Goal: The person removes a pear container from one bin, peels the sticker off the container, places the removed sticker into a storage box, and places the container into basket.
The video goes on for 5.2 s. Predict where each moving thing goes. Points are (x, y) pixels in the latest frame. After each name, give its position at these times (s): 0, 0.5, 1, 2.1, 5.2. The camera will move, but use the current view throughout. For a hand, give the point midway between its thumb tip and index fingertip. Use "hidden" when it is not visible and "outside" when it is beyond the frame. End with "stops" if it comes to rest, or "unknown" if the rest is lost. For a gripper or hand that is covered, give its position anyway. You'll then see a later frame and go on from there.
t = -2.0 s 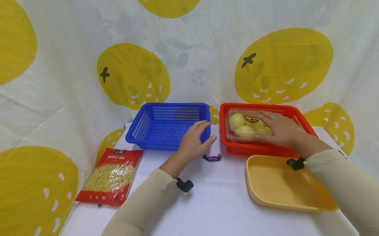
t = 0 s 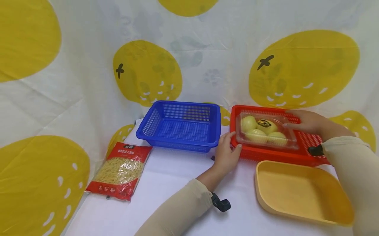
left hand: (242, 138) (244, 140) (245, 139) (245, 140) (222, 138)

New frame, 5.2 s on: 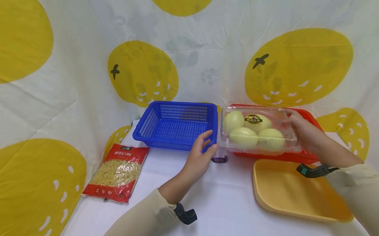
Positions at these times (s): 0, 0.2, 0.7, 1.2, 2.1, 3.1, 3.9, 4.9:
clear plastic pear container: (256, 130) (254, 131) (247, 135) (239, 140) (212, 153) (187, 175) (175, 179) (174, 179)
black and gold label sticker: (253, 119) (251, 120) (243, 124) (236, 128) (210, 141) (185, 164) (173, 170) (173, 170)
left hand: (219, 137) (214, 138) (205, 142) (198, 144) (172, 157) (154, 175) (147, 178) (150, 180)
right hand: (284, 115) (283, 117) (278, 121) (271, 125) (245, 139) (218, 161) (204, 166) (197, 165)

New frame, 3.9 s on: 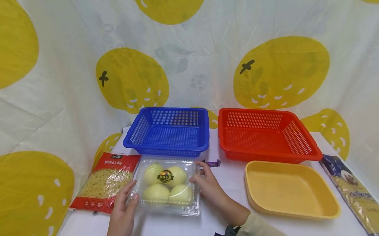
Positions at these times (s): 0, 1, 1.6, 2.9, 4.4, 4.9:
black and gold label sticker: (165, 176) (165, 176) (165, 176) (165, 177) (176, 175) (188, 176)
right hand: (196, 170) (190, 170) (174, 177) (168, 173) (181, 172) (193, 173)

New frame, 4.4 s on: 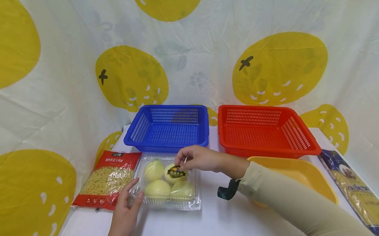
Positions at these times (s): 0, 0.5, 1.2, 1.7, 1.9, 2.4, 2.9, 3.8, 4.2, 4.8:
black and gold label sticker: (176, 172) (188, 172) (223, 170) (243, 172) (251, 172) (267, 180) (272, 188) stops
right hand: (182, 168) (194, 169) (229, 166) (250, 167) (259, 168) (273, 174) (278, 183) (277, 182) (269, 179) (244, 169)

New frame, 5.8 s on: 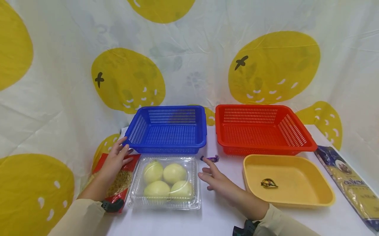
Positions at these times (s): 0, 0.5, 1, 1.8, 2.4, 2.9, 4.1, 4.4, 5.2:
clear plastic pear container: (166, 182) (166, 182) (166, 182) (166, 182) (168, 179) (177, 166) (176, 121) (173, 121) (169, 128)
right hand: (204, 167) (195, 166) (193, 166) (192, 167) (197, 162) (208, 148) (205, 108) (198, 108) (190, 115)

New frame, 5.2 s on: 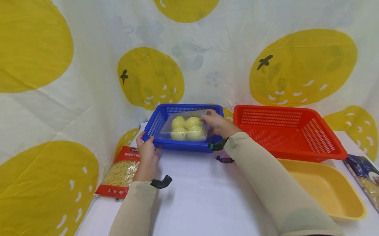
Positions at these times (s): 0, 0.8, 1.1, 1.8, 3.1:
clear plastic pear container: (186, 126) (182, 123) stops
right hand: (208, 115) (202, 111) (201, 111) (200, 110) (205, 110)

